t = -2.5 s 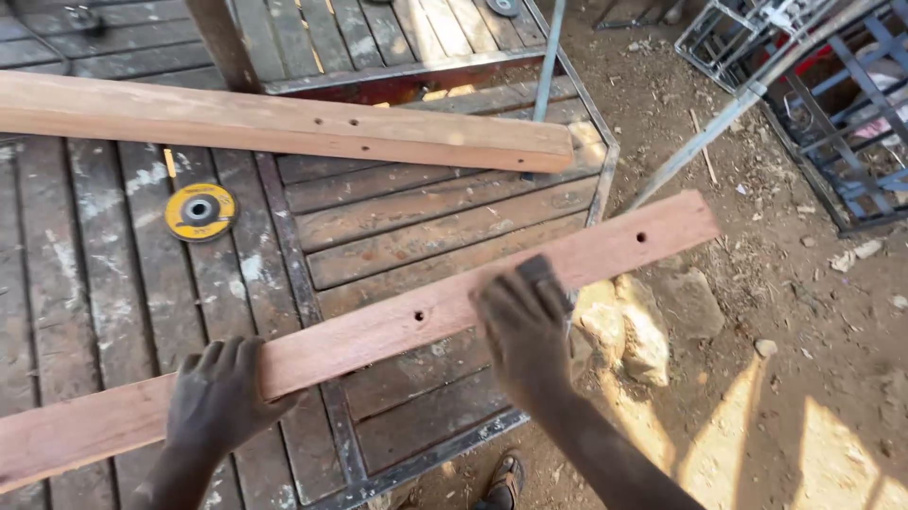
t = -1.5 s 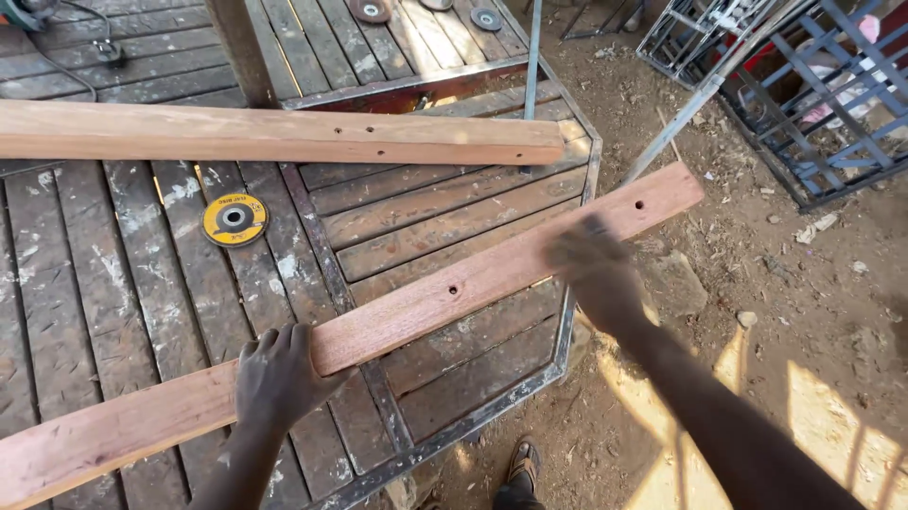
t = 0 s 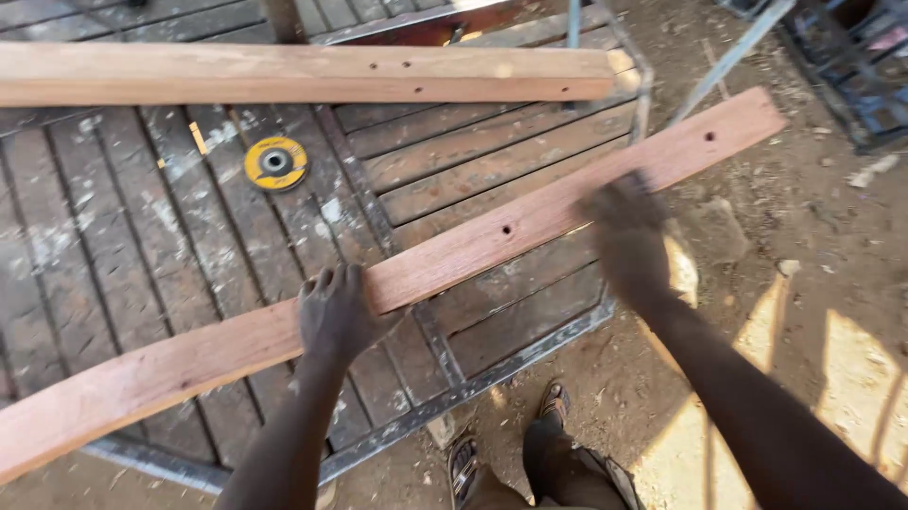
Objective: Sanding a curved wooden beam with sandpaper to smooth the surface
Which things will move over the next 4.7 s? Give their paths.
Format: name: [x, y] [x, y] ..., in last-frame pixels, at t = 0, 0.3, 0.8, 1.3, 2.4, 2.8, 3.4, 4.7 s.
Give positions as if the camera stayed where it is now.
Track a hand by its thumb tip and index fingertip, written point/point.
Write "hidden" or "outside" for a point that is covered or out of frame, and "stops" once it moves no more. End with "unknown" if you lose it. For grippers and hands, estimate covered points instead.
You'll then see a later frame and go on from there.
dark folded sandpaper: [627, 193] [516, 249] [554, 198] [753, 115] [775, 112] [816, 109] [736, 112] [375, 282]
left hand: [400, 315]/[362, 278] [402, 315]/[362, 274] [401, 315]/[360, 276] [409, 317]/[363, 272] [413, 316]/[364, 279] [401, 310]/[363, 284] [402, 319]/[361, 277] [143, 461]/[84, 410]
right hand: [591, 227]/[581, 210] [469, 297]/[462, 272] [512, 233]/[505, 206] [707, 132]/[700, 112] [722, 122]/[715, 105] [759, 138]/[753, 110] [690, 162]/[680, 125] [350, 311]/[341, 279]

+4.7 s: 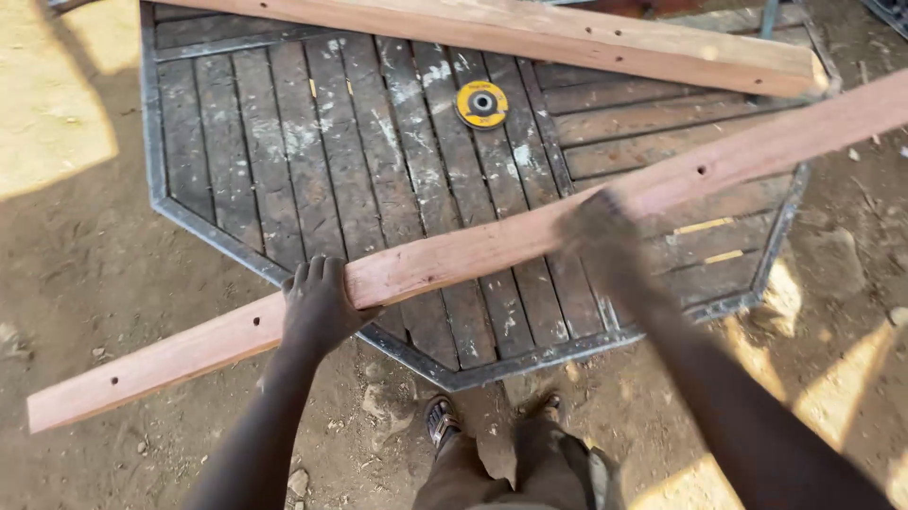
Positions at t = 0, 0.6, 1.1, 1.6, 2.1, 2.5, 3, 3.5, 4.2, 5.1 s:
curved wooden beam: [504, 242] [498, 240] [505, 232] [500, 233] [508, 235] [507, 235] [498, 234] [500, 237] [524, 238] [626, 197]
dark folded sandpaper: [597, 210] [616, 182] [519, 228] [574, 215] [491, 256] [510, 237] [529, 248] [536, 243] [540, 231] [660, 196]
left hand: [378, 317]/[343, 266] [435, 297]/[410, 249] [435, 292]/[412, 245] [437, 290]/[409, 242] [443, 294]/[412, 247] [441, 291]/[415, 244] [438, 291]/[411, 244] [434, 293]/[413, 243] [407, 307]/[386, 258] [549, 181]/[516, 185]
right hand: [571, 230]/[560, 204] [574, 206]/[571, 185] [487, 259]/[480, 232] [543, 246]/[539, 221] [466, 288]/[458, 264] [481, 255]/[474, 234] [516, 263]/[499, 247] [531, 272]/[529, 225] [529, 266]/[527, 203] [649, 230]/[658, 163]

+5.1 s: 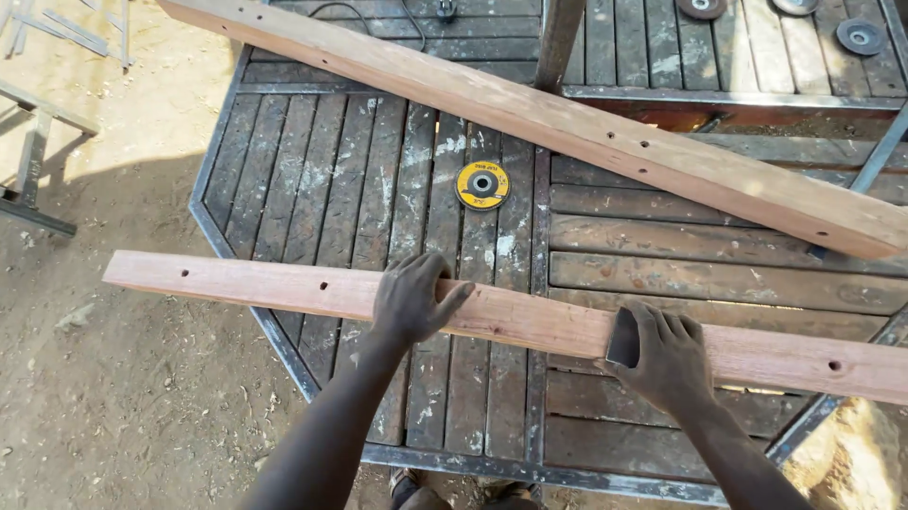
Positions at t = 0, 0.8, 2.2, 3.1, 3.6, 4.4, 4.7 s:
curved wooden beam: [567, 329] [556, 324] [523, 323] [527, 317] [530, 322] [518, 324] [515, 320]
dark folded sandpaper: [624, 337] [651, 331] [652, 361] [632, 341] [565, 340] [581, 326] [595, 324]
left hand: [470, 290]/[446, 282] [463, 283]/[442, 282] [450, 280]/[436, 282] stops
right hand: [604, 369]/[628, 301] [624, 344]/[629, 321] [626, 372]/[632, 363] [605, 375]/[603, 338] [554, 383]/[545, 333] [601, 351]/[590, 317] [596, 351]/[583, 324]

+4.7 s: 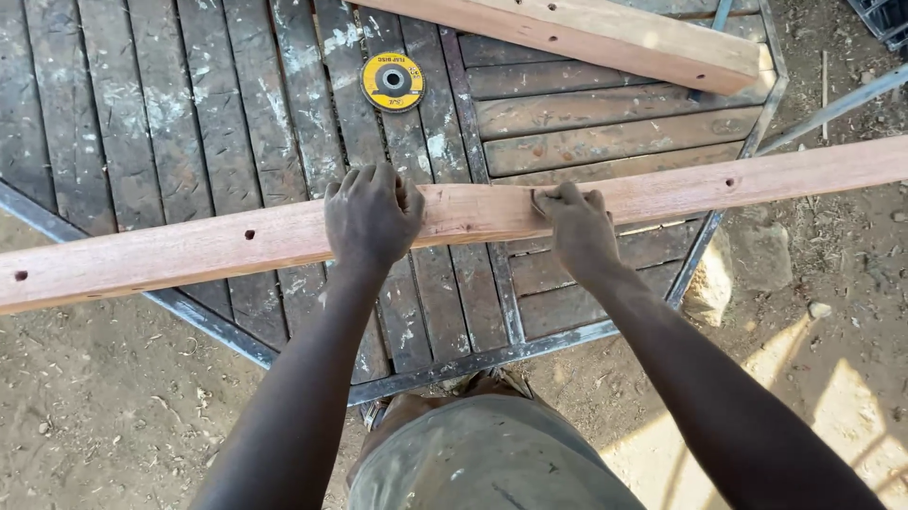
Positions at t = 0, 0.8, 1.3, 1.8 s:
dark folded sandpaper: [550, 203] [575, 196] [535, 219] [586, 219]
right hand: [557, 227]/[539, 206] [573, 223]/[562, 194] [529, 258]/[523, 223] [589, 255]/[578, 221]

